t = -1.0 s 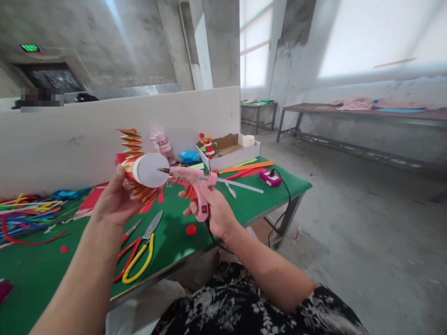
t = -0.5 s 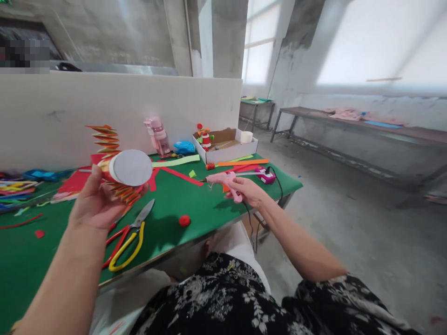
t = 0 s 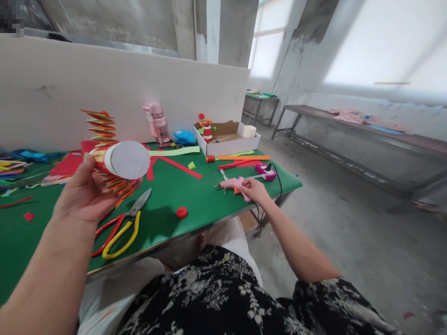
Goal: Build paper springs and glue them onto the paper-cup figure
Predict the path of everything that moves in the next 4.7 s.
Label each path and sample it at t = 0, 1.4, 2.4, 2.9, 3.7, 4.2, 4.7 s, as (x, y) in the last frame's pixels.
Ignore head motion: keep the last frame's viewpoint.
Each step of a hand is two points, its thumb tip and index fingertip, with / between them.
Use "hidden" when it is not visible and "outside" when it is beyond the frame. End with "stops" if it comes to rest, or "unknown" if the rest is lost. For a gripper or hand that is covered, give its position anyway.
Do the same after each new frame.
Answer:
paper-cup figure with paper springs: (117, 160) (108, 173) (110, 173) (112, 171) (110, 171) (114, 175) (114, 174)
pink hot glue gun: (236, 185) (237, 185) (198, 176) (177, 173) (177, 176) (180, 171) (177, 172)
left hand: (86, 154)/(116, 145) (83, 170)/(90, 158) (82, 163)/(104, 156) (82, 168)/(107, 157) (80, 169)/(105, 154) (83, 173)/(110, 156) (85, 169)/(111, 158)
right hand: (236, 185)/(245, 189) (188, 209)/(185, 208) (200, 178)/(188, 186) (176, 182)/(176, 186) (176, 185)/(178, 192) (178, 179)/(180, 186) (175, 183)/(175, 188)

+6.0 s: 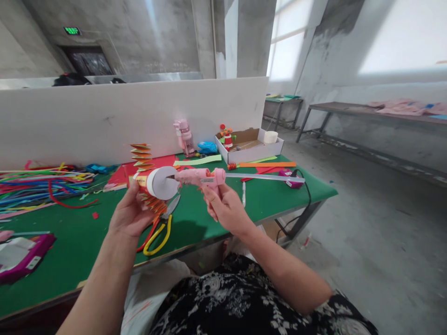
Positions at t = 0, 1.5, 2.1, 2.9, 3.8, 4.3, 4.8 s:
paper-cup figure with paper springs: (154, 182) (153, 182) (152, 182) (153, 187) (151, 193) (152, 197) (155, 197)
pink hot glue gun: (203, 179) hidden (202, 186) (262, 193) (276, 195) stops
red bottle cap: (216, 213) (216, 213) (216, 213) (216, 213) (216, 213) (191, 190) (183, 196)
left hand: (137, 179)/(152, 170) (135, 181)/(153, 170) (134, 179)/(150, 168) (136, 184)/(150, 176) (131, 188)/(145, 180) (138, 193)/(147, 185) (148, 192)/(155, 185)

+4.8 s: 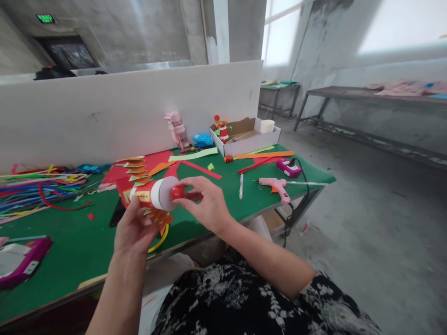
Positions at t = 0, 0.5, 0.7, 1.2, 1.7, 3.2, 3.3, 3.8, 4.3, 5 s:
paper-cup figure with paper springs: (149, 195) (151, 194) (151, 194) (152, 194) (155, 196) (200, 191) stops
left hand: (141, 191)/(148, 183) (141, 193)/(150, 183) (140, 196)/(151, 182) (142, 194)/(151, 182) (148, 191)/(150, 182) (205, 198)/(199, 186) (205, 199)/(199, 186) (199, 201)/(192, 183) (182, 200)/(174, 179) (181, 249)/(181, 255)
right hand: (173, 199)/(175, 186) (174, 198)/(179, 188) (175, 198)/(180, 188) (174, 199)/(180, 188) (175, 201)/(182, 191) (224, 202)/(224, 196) (224, 200)/(226, 196) (208, 199)/(210, 177) (208, 196)/(205, 178) (226, 238)/(228, 254)

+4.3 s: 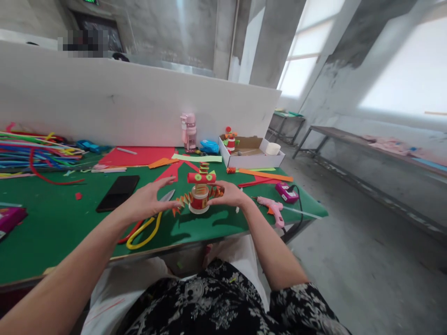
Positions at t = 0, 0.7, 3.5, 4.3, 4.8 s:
red bottle cap with a short stick: hidden hidden (217, 212) (180, 252) (185, 256)
left hand: (182, 202)/(178, 178) (169, 253)/(167, 259) unknown
right hand: (206, 203)/(207, 184) (216, 250)/(214, 268) (224, 207)/(218, 199) (179, 245)/(183, 249) (184, 241)/(184, 261)

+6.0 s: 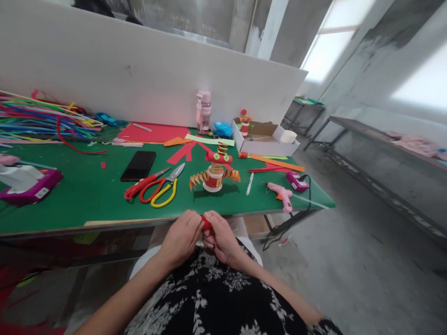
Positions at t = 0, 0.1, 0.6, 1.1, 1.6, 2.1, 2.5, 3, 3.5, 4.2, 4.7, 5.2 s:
red bottle cap with a short stick: (206, 223) (207, 225) (206, 232) (206, 230) (208, 226) (207, 220) (203, 223) (210, 210) (216, 204) (229, 201) (219, 206) (205, 208)
scissors with red and yellow handles: (165, 186) (165, 186) (165, 186) (165, 186) (165, 186) (165, 186) (165, 186) (165, 186) (165, 187) (179, 209) (193, 231) (185, 229)
left hand: (201, 221)/(200, 233) (201, 222)/(200, 232) (200, 232)/(202, 242) (203, 231)/(206, 240) (203, 227)/(203, 239) (195, 221)/(196, 219) (201, 224)/(201, 219) (169, 201)/(173, 199) (157, 196)/(159, 187) unknown
right hand: (204, 211)/(207, 222) (204, 212)/(208, 221) (202, 218)/(207, 227) (204, 219)/(209, 227) (203, 218)/(209, 224) (201, 229)/(204, 215) (201, 228)/(199, 215) (201, 215)/(210, 208) (208, 207)/(214, 199) (233, 196)/(229, 197) (219, 211)/(218, 202) (203, 212)/(203, 208)

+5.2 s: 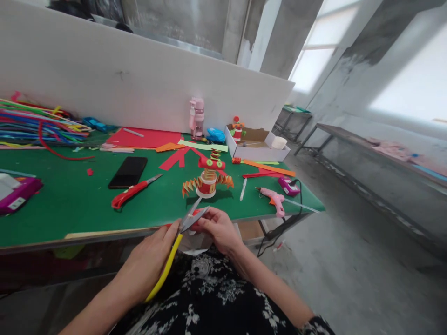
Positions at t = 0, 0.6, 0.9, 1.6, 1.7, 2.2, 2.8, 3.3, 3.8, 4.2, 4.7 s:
red bottle cap with a short stick: (198, 216) (158, 220) (162, 217) (167, 216) (169, 219) (173, 216) (173, 215) (178, 213) stops
scissors with red and yellow handles: (177, 238) (140, 238) (146, 237) (152, 238) (153, 239) (156, 240) (152, 241) (156, 240) stops
left hand: (167, 248)/(182, 222) (142, 254)/(157, 222) (148, 248)/(160, 225) (151, 252)/(161, 227) (150, 254)/(162, 225) (160, 249)/(167, 237) (168, 247)/(168, 248) (164, 245)/(169, 235) (165, 246)/(173, 236) (168, 242)/(173, 233) (166, 244)/(170, 232)
right hand: (195, 220)/(195, 215) (155, 217)/(160, 215) (161, 213)/(165, 211) (167, 207)/(168, 214) (169, 209)/(168, 216) (167, 216)/(173, 216) (169, 220)/(173, 211) (173, 219)/(178, 212) (170, 217)/(177, 214) (174, 211)/(177, 218) (178, 208)/(177, 217)

